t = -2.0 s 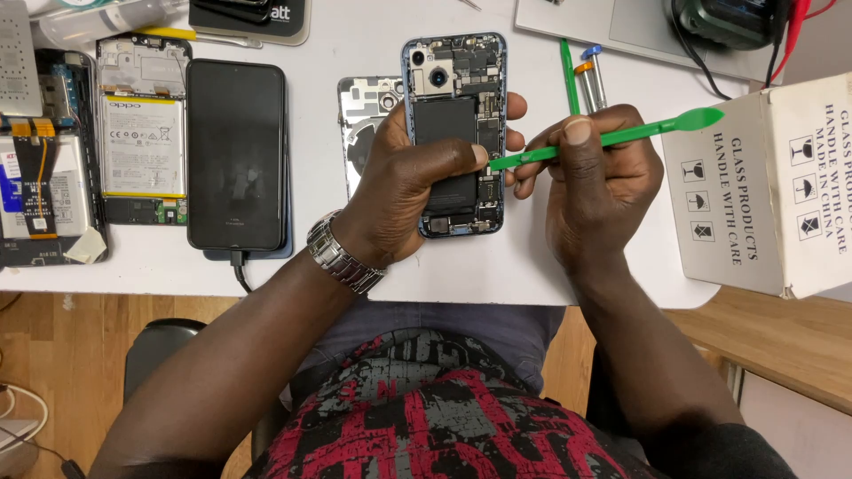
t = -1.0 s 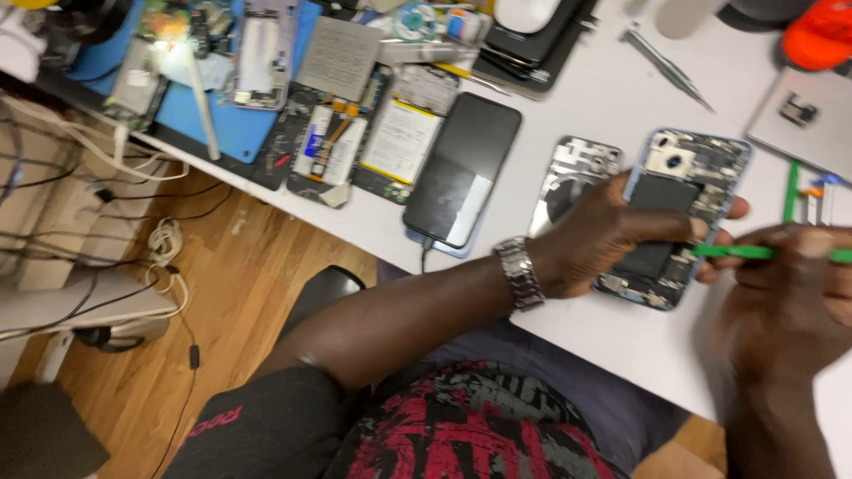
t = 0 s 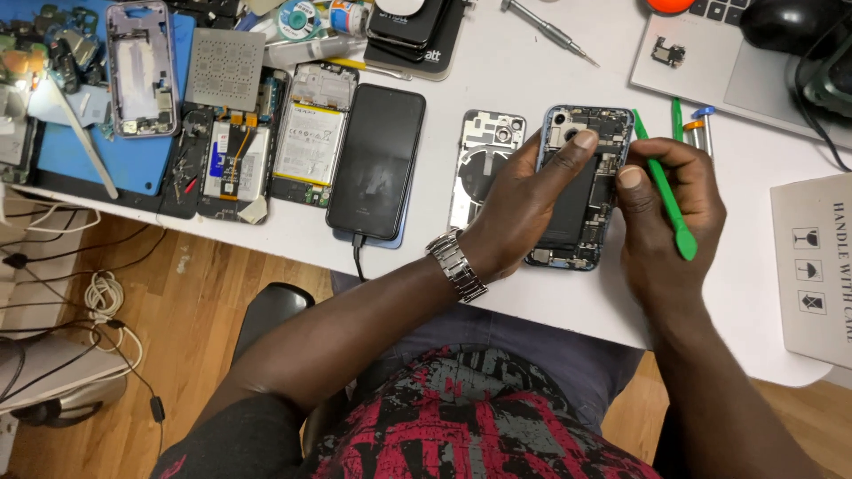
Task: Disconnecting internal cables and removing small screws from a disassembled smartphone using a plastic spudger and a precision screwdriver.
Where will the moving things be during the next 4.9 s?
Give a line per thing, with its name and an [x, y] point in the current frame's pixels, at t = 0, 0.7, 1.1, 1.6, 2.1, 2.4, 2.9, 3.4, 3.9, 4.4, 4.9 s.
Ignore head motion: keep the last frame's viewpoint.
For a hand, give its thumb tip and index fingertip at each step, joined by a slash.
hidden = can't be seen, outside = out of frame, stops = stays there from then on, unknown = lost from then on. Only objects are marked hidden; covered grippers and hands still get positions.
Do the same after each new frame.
opened blue smartphone: [579, 188] [603, 194] [589, 194] [592, 194] [589, 193] [583, 185] [582, 185] [585, 188] stops
green plastic spudger: [663, 185] [762, 197] [757, 187] [762, 186] [759, 188] [681, 216] [633, 224] [628, 230] [626, 231] [624, 230] [633, 230]
left hand: [589, 139]/[603, 136] [643, 174]/[631, 161] [618, 173]/[618, 148] [620, 176]/[623, 149] [614, 172]/[613, 149] [608, 156]/[611, 136] [603, 158]/[613, 137] [606, 161]/[620, 140] [605, 162]/[620, 143] stops
right hand: [625, 171]/[638, 151] [725, 178]/[692, 166] [712, 170]/[701, 163] [732, 169]/[712, 163] [716, 167]/[718, 171] [656, 204]/[644, 186] [610, 207]/[619, 189] [610, 211]/[612, 194] [609, 209]/[612, 192] [606, 206]/[613, 192] [612, 200]/[623, 191]

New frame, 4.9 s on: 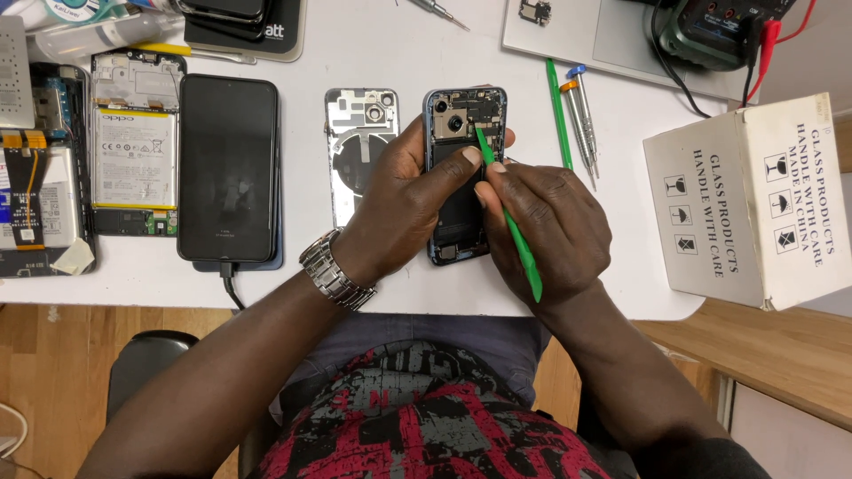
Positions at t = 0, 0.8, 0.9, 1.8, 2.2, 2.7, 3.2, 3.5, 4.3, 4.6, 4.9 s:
green plastic spudger: [509, 216] [514, 217] [510, 218] [509, 207] [551, 209] [547, 211] [556, 212] [579, 178] [574, 163] stops
left hand: [475, 151]/[492, 123] [473, 149]/[491, 126] [474, 149]/[491, 124] [469, 150]/[477, 130] [471, 140]/[470, 122] [469, 148]/[472, 119] [466, 136]/[469, 119] [469, 142]/[474, 120] [469, 154]/[473, 126] [466, 152]/[470, 128] [471, 132]/[464, 117]
right hand: [484, 187]/[492, 175] [489, 191]/[492, 174] [485, 191]/[493, 175] [493, 186]/[490, 169] [529, 189]/[531, 178] [525, 189]/[523, 179] [535, 196]/[529, 187] [565, 169]/[565, 157] [553, 151]/[548, 152] [551, 156]/[546, 151] [546, 153]/[575, 147]

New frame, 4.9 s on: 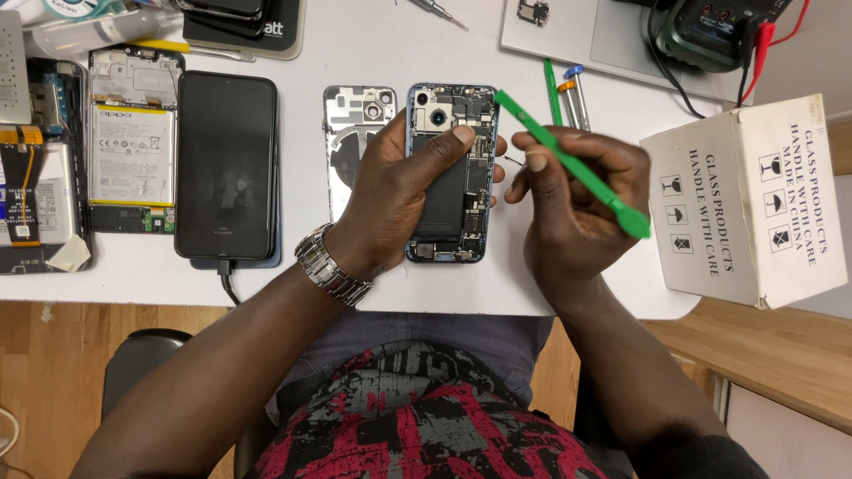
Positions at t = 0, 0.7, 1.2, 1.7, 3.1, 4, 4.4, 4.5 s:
green plastic spudger: [571, 164] [528, 198] [537, 194] [552, 191] [594, 147] [591, 147] [586, 143] [604, 144]
left hand: [469, 132]/[461, 118] [455, 123]/[454, 120] [455, 123]/[458, 117] [458, 124]/[462, 120] [480, 146]/[478, 128] stops
right hand: [543, 153]/[572, 147] [501, 172]/[502, 163] [506, 168]/[509, 153] [519, 168]/[521, 150] [564, 135]/[573, 125] [556, 138]/[567, 133] [557, 136]/[568, 132] [576, 132]/[580, 131]

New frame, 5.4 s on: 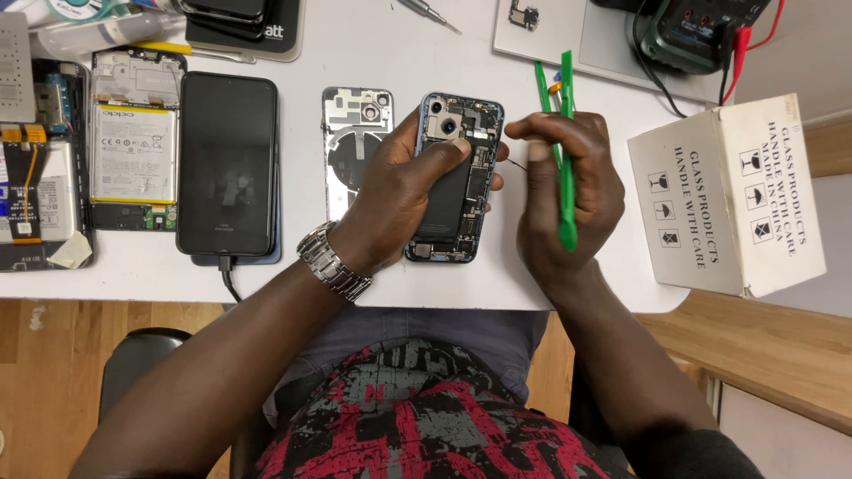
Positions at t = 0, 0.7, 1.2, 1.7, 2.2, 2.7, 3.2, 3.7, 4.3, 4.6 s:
green plastic spudger: [567, 150] [517, 145] [512, 145] [542, 136] [557, 109] [536, 117] [533, 119] [534, 129] [584, 96] [580, 99]
left hand: [466, 139]/[479, 124] [460, 148]/[479, 123] [460, 150]/[472, 137] [465, 150]/[473, 141] [467, 137]/[473, 121] [458, 144]/[468, 116] [459, 149]/[474, 121] [460, 136]/[477, 117] [478, 141]/[487, 130] [480, 143]/[489, 132]
right hand: [539, 141]/[534, 123] [483, 137]/[488, 137] [484, 131]/[475, 141] [494, 124]/[501, 132] [489, 117]/[517, 100] [470, 132]/[498, 113] [471, 127]/[498, 115] [485, 117]/[500, 128] [523, 97]/[557, 91] [521, 100]/[539, 94]

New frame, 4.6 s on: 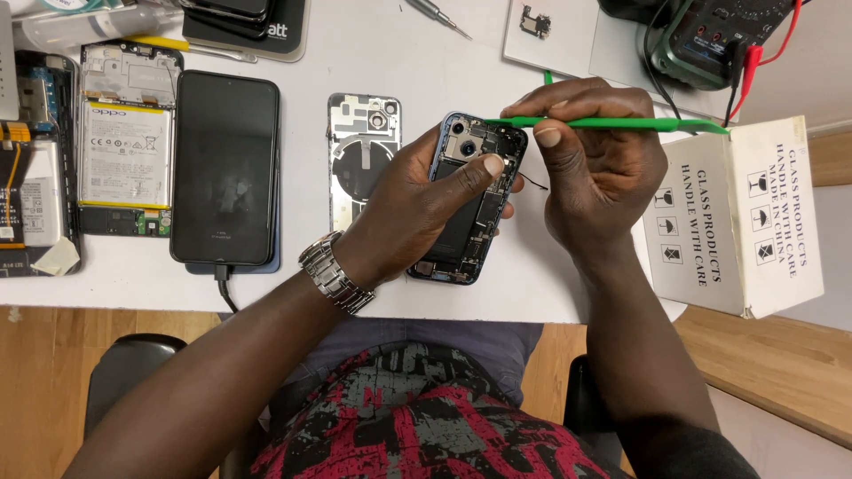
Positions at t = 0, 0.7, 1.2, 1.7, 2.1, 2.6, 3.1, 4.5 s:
green plastic spudger: [606, 124] [616, 110] [619, 124] [624, 85] [627, 93] [612, 99] [585, 131] [602, 129]
right hand: [544, 121]/[562, 115] [559, 118]/[567, 111] [557, 125]/[573, 119] [571, 97]/[576, 91] [572, 102]/[579, 96] [554, 108]/[565, 103] [529, 129]/[545, 124] [571, 117]/[549, 105]

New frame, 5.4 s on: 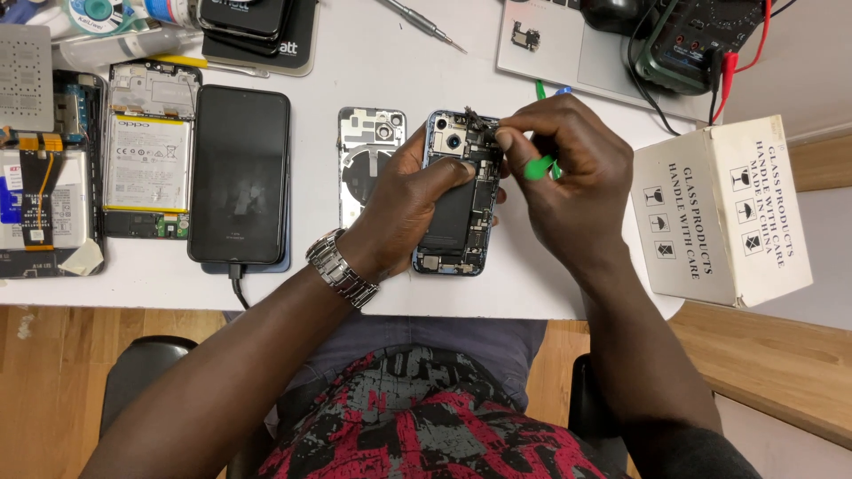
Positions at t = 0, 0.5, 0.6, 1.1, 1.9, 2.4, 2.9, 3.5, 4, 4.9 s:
green plastic spudger: [539, 168] [594, 96] [583, 89] [498, 35] [618, 28] [606, 34] [625, 44] [656, 137] [588, 128] [583, 125]
small camera module with flex cable: [478, 124] [512, 79] [509, 81] [440, 68] [557, 33] [565, 37] [577, 36] stops
left hand: [471, 166]/[478, 140] [470, 158]/[476, 133] [471, 160]/[472, 133] [468, 163]/[476, 141] [470, 166]/[477, 141] [473, 167]/[474, 142] [480, 168]/[485, 144] [482, 160]/[482, 140] [489, 167]/[492, 141] [492, 165]/[496, 144]
right hand: [500, 129]/[504, 133] [535, 85]/[540, 91] [518, 88]/[531, 84] [454, 68]/[446, 66] [573, 32]/[567, 38] [586, 43]/[574, 45] [610, 51]/[605, 54] [647, 118]/[578, 151] [570, 102]/[539, 129] [577, 104]/[536, 129]

